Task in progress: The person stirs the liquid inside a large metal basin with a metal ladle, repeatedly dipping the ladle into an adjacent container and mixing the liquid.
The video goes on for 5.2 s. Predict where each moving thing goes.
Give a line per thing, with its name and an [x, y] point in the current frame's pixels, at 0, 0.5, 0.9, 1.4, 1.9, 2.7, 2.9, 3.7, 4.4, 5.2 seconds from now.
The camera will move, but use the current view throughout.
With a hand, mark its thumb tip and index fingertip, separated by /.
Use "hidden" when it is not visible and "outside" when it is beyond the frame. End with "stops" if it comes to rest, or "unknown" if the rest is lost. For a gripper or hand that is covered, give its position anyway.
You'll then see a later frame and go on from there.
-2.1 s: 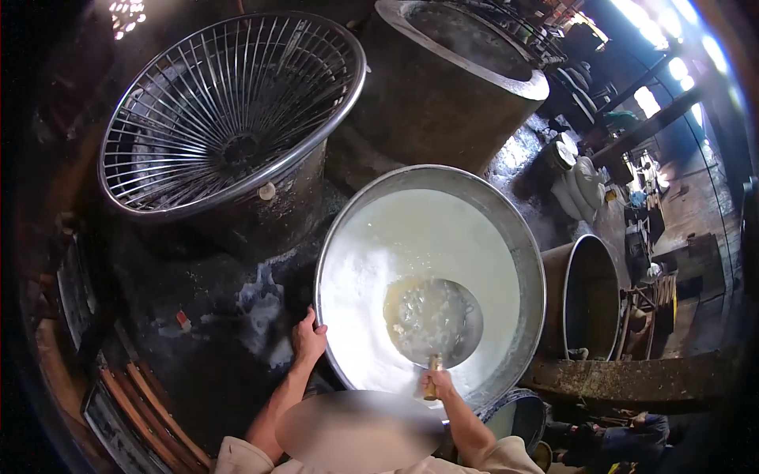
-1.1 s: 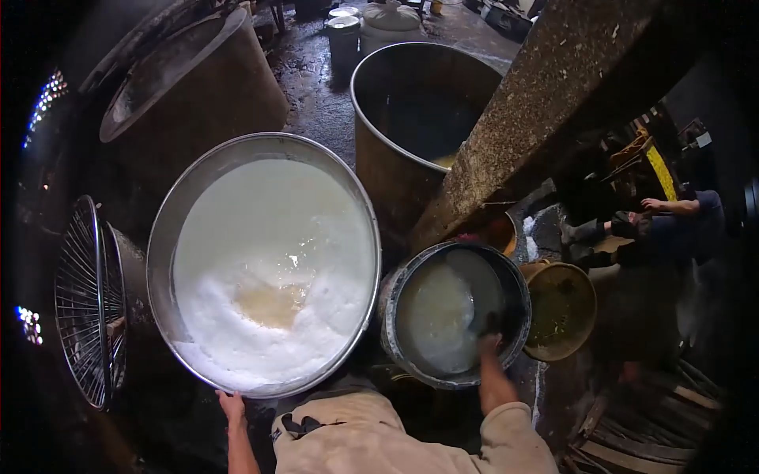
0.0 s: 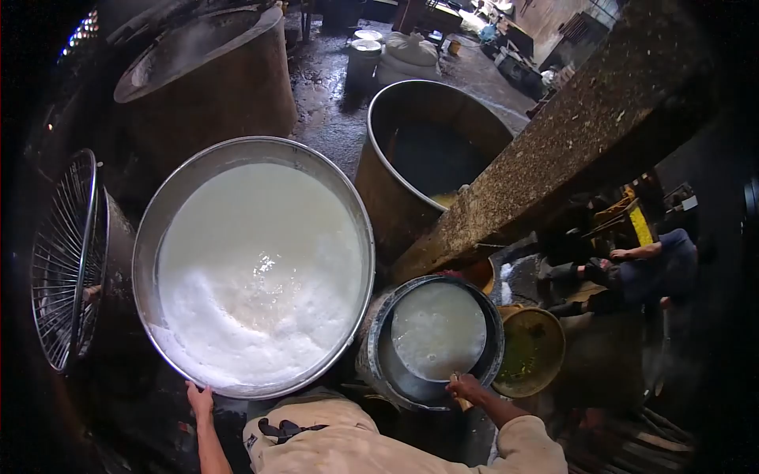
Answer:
metal ladle with wooden handle: [439, 333] [384, 323] [259, 293] [230, 285] [257, 278] [241, 196] [176, 222] [184, 291] [271, 332] [270, 278]
left hand: [206, 389]/[185, 379] [207, 387]/[186, 375] [164, 349]/[152, 340] [164, 351]/[153, 341] [159, 348]/[149, 339] [159, 342]/[156, 338] [143, 321]/[137, 313] [143, 319]/[141, 315] [151, 327]/[142, 316] [154, 332]/[144, 322]
right hand: [449, 387]/[452, 388] [400, 392]/[406, 392] [269, 359]/[271, 359] [238, 338]/[239, 338] [274, 327]/[276, 325] [273, 251]/[289, 225] [205, 241]/[205, 210] [198, 291]/[204, 287] [304, 344]/[311, 330] [300, 296]/[308, 289]

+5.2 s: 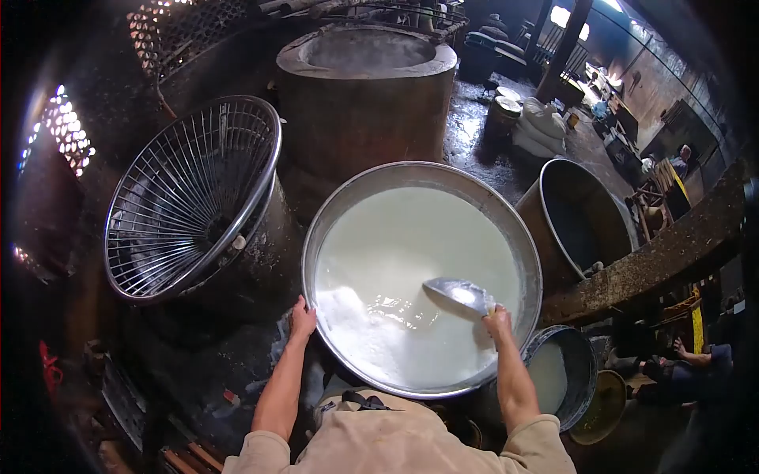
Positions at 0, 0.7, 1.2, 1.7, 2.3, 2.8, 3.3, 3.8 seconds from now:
metal ladle with wooden handle: [460, 296] [373, 325] [351, 238] [383, 299] [458, 350] [489, 281] [425, 315] [370, 329]
left hand: [313, 310]/[299, 296] [318, 313]/[315, 301] [318, 314]/[313, 297] [315, 312]/[312, 299] [315, 312]/[313, 298] [313, 310]/[306, 296] [314, 312]/[312, 304] [314, 312]/[316, 303]
right hand: [486, 317]/[491, 313] [400, 357]/[407, 351] [382, 254]/[388, 245] [410, 309]/[415, 304] [494, 365]/[498, 354] [512, 306]/[517, 299] [452, 337]/[456, 334] [398, 359]/[406, 351]

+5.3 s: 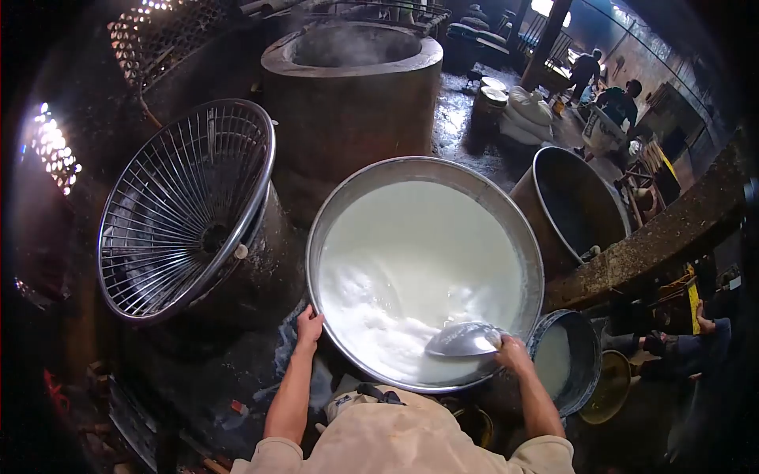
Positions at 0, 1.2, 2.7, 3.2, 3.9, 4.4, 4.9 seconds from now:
metal ladle with wooden handle: [465, 341] [414, 314] [425, 326] [489, 325] [442, 301] [381, 325] [358, 236]
right hand: [498, 352]/[501, 345] [442, 337]/[444, 331] [450, 331]/[454, 330] [533, 339]/[532, 324] [471, 322]/[474, 317] [411, 352]/[416, 342] [397, 256]/[402, 245]

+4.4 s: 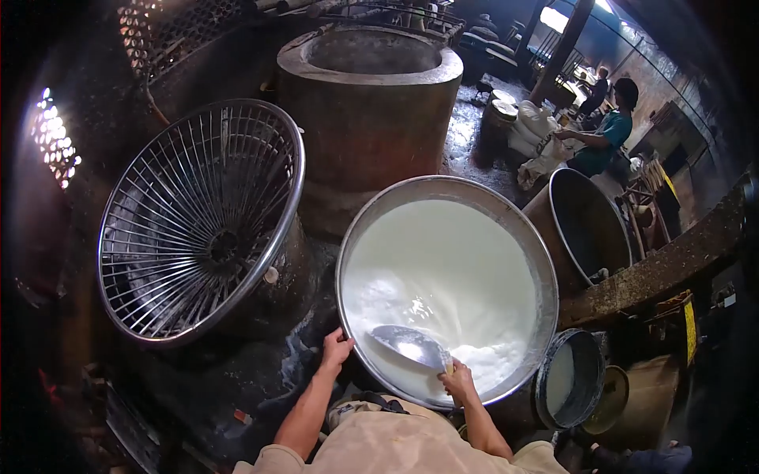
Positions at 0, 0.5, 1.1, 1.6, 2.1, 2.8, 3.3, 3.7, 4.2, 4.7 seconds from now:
metal ladle with wooden handle: [412, 347] [396, 261] [439, 334] [497, 362] [499, 306] [422, 351] [408, 283] [415, 304] [464, 358] [519, 332]
right hand: [442, 374]/[445, 364] [436, 283]/[440, 272] [461, 341]/[465, 337] [534, 374]/[535, 360] [525, 327]/[527, 322] [451, 376]/[453, 367] [452, 304]/[454, 284] [444, 314]/[448, 307] [487, 372]/[490, 363] [555, 348]/[558, 334]

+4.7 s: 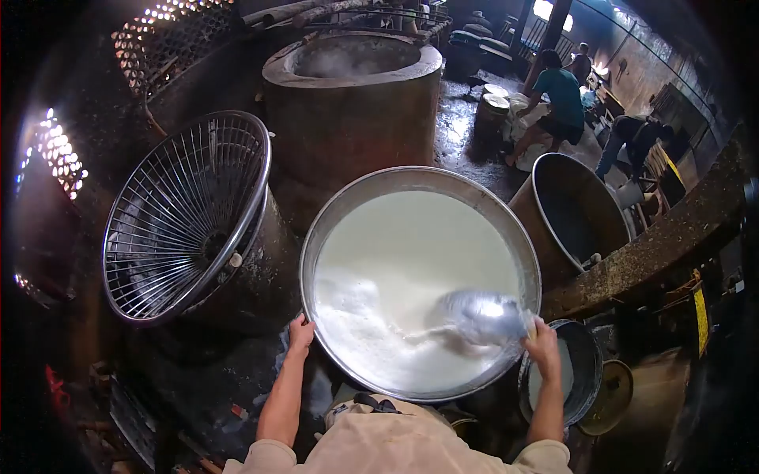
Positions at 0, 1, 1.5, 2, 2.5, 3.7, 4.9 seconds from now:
metal ladle with wooden handle: [484, 319] [381, 333] [355, 260] [391, 306] [440, 353] [556, 366] [566, 366]
left hand: [313, 323]/[313, 317] [318, 325]/[315, 317] [320, 324]/[318, 314] [315, 321]/[313, 315] [312, 322]/[312, 312] [371, 389]/[346, 378] [349, 385]/[334, 372]
right hand: [526, 337]/[530, 321] [408, 361]/[413, 353] [393, 280]/[397, 263] [424, 315]/[425, 310] [474, 364]/[478, 353] [548, 389]/[548, 395] [558, 410]/[560, 410]

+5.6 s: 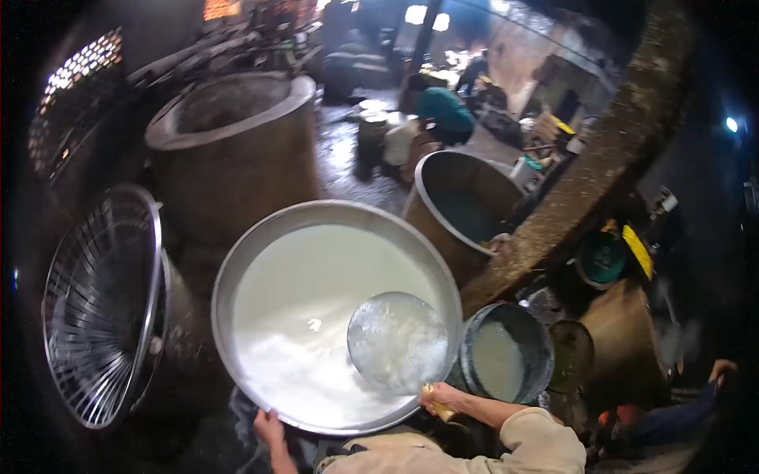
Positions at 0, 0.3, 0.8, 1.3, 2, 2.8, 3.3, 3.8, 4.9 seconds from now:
metal ladle with wooden handle: [398, 344] [332, 344] [357, 336] [513, 324] [479, 353] [503, 346] [493, 339] [361, 334] [487, 306]
left hand: [273, 411]/[270, 407] [276, 409]/[270, 409] [274, 412]/[270, 409] [283, 414]/[275, 409] [300, 431]/[289, 424] [305, 432]/[283, 424] [311, 429]/[293, 420] [281, 413]/[267, 406] [280, 412]/[269, 408]
right hand: [418, 401]/[422, 401] [349, 397]/[351, 398] [375, 379]/[379, 380] [527, 363]/[535, 354] [472, 378]/[470, 380] [515, 384]/[518, 383] [518, 384]/[519, 383] [379, 389]/[380, 388] [499, 346]/[507, 347]

